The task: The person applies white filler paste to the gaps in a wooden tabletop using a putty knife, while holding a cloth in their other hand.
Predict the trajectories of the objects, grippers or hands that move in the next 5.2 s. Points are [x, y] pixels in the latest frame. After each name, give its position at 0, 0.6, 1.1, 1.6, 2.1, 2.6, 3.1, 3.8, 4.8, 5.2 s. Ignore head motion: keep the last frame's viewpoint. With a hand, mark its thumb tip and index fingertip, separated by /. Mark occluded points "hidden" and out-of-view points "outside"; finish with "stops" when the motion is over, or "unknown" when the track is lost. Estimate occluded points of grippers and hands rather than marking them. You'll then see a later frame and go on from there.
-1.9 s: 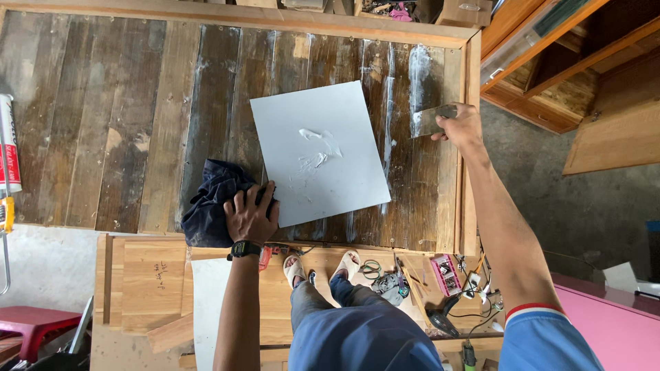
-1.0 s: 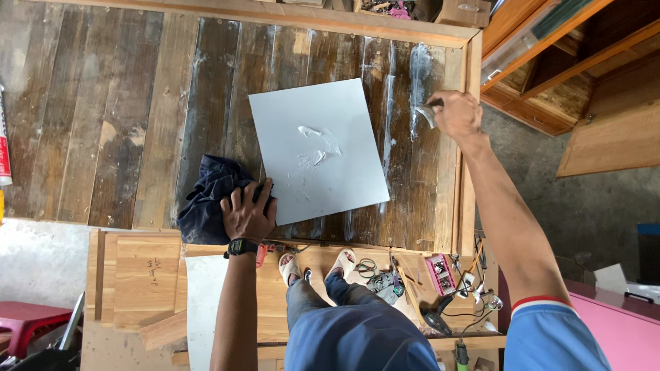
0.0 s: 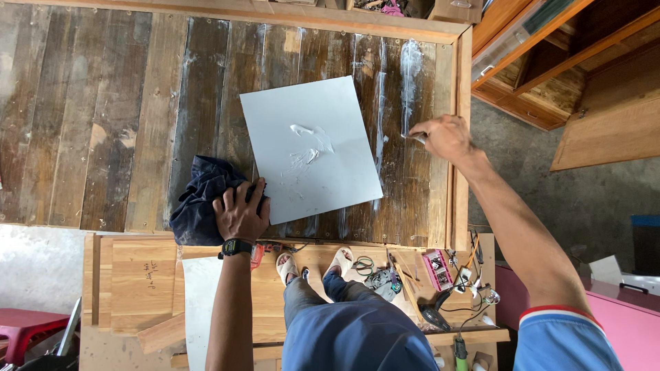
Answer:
metal putty knife: [418, 137] [414, 142] [421, 110] [416, 108] [415, 141] [417, 141] [421, 153] [417, 155] [406, 149] [414, 138]
right hand: [428, 143]/[411, 139] [427, 147]/[411, 146] [431, 113]/[416, 112] [423, 111]/[407, 110] [430, 143]/[409, 142] [435, 144]/[411, 146] [438, 159]/[414, 161] [442, 162]/[409, 162] [427, 154]/[406, 154] [431, 150]/[410, 144]

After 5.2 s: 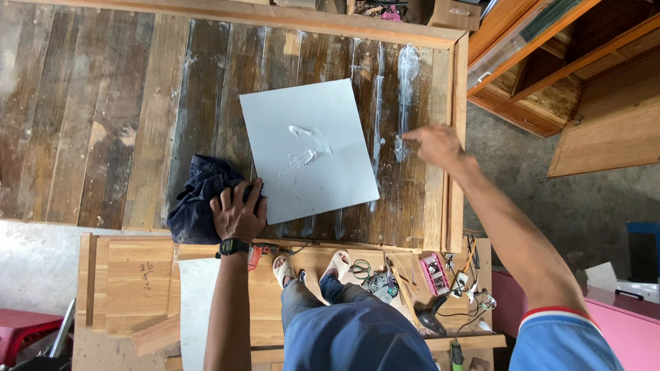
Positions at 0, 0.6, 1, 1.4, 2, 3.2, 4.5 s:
metal putty knife: [410, 141] [426, 57] [409, 52] [408, 129] [404, 159] [321, 122] [415, 151]
right hand: [427, 153]/[407, 147] [430, 64]/[418, 58] [419, 61]/[401, 61] [427, 140]/[404, 138] [419, 174]/[399, 167] [327, 126]/[321, 127] [420, 155]/[417, 147]

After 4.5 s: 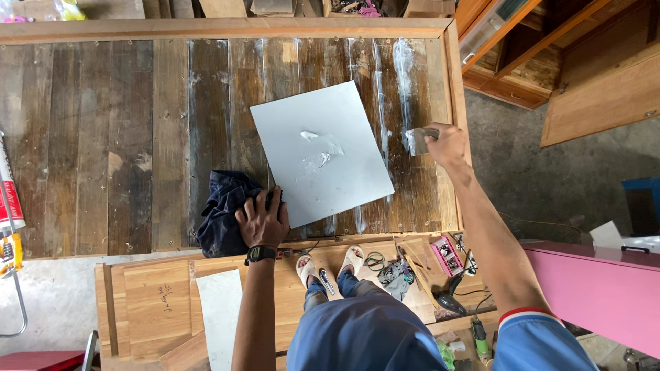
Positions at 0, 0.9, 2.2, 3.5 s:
right hand: [424, 142]/[420, 135] [432, 151]/[420, 144] [424, 139]/[416, 133] [427, 164]/[409, 157]

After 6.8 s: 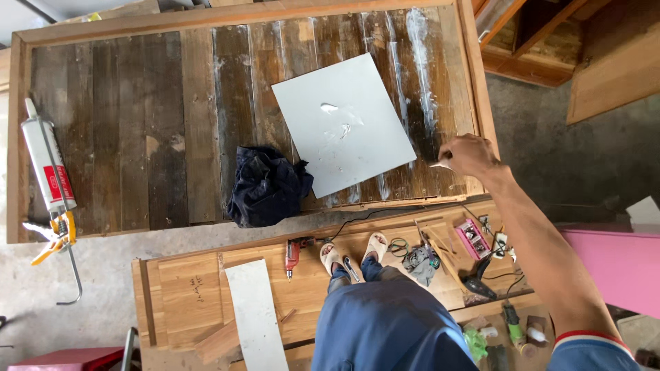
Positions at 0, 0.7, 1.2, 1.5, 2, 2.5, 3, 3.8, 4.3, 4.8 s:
metal putty knife: [442, 162] [337, 100] [354, 106] [428, 118] [450, 135] [443, 139] [446, 133] [459, 147] [478, 213] [500, 249]
dark navy cloth: [267, 187] [265, 185] [259, 187] [257, 189] [255, 190] [257, 189] [258, 188] [255, 183] [422, 73] [402, 112]
right hand: [446, 160]/[437, 157] [349, 97]/[336, 100] [355, 100]/[351, 102] [432, 117]/[423, 111] [452, 137]/[446, 132] [454, 145]/[444, 143] [450, 137]/[435, 137] [463, 149]/[450, 146] [488, 223]/[482, 212] [506, 257]/[503, 248]

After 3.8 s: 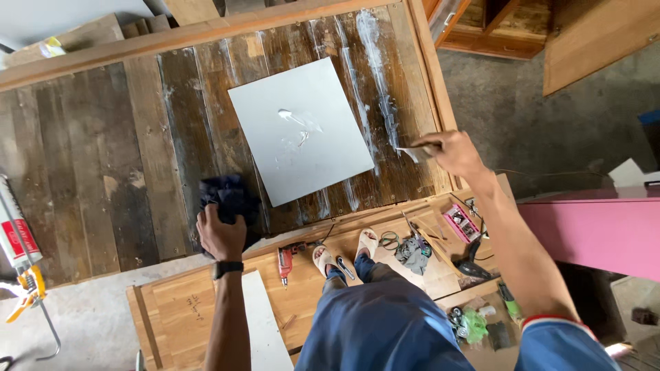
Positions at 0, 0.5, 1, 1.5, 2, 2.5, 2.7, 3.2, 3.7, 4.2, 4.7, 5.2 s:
metal putty knife: [421, 151] [448, 215] [473, 248] [462, 242] [456, 200] [404, 125] [403, 122] [405, 132] [401, 123] [398, 120] [402, 135] [397, 125]
dark navy cloth: [228, 206] [382, 75] [373, 112] [394, 177] [298, 214] [220, 198] stops
left hand: [238, 224]/[220, 209] [383, 76]/[390, 43] [389, 126]/[391, 111] [414, 187]/[408, 184] [293, 224]/[287, 209] [228, 203]/[210, 190] stops
right hand: [425, 153]/[412, 150] [457, 224]/[451, 214] [479, 255]/[476, 246] [466, 248]/[464, 240] [458, 203]/[461, 194] [413, 126]/[404, 126] [410, 124]/[398, 122] [418, 140]/[405, 139] [420, 124]/[405, 129] [407, 117]/[394, 121] [407, 133]/[398, 139] [412, 129]/[393, 132]

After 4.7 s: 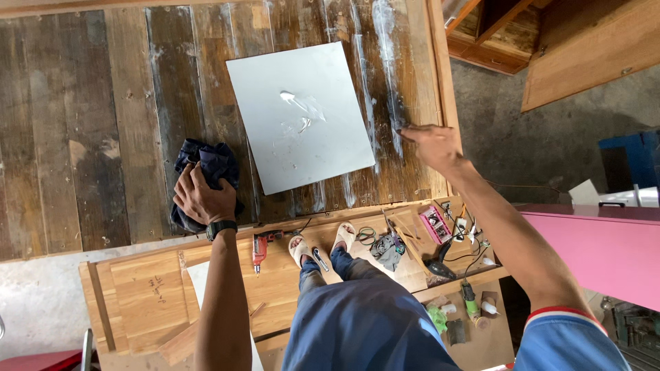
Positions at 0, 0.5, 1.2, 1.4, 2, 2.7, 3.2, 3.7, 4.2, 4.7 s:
metal putty knife: [406, 134] [401, 123] [406, 124] [408, 122] [410, 123] [400, 65] [389, 54] [390, 59] [362, 69] [372, 69]
left hand: [219, 186]/[198, 167] [217, 187]/[198, 166] [224, 188]/[193, 156] [240, 163]/[162, 111] unknown
right hand: [412, 133]/[402, 138] [416, 129]/[396, 130] [409, 129]/[401, 130] [404, 126]/[396, 120] [414, 138]/[395, 121] [406, 76]/[397, 73] [398, 57]/[386, 61] [394, 67]/[383, 67] [363, 62]/[366, 65] [374, 67]/[382, 58]

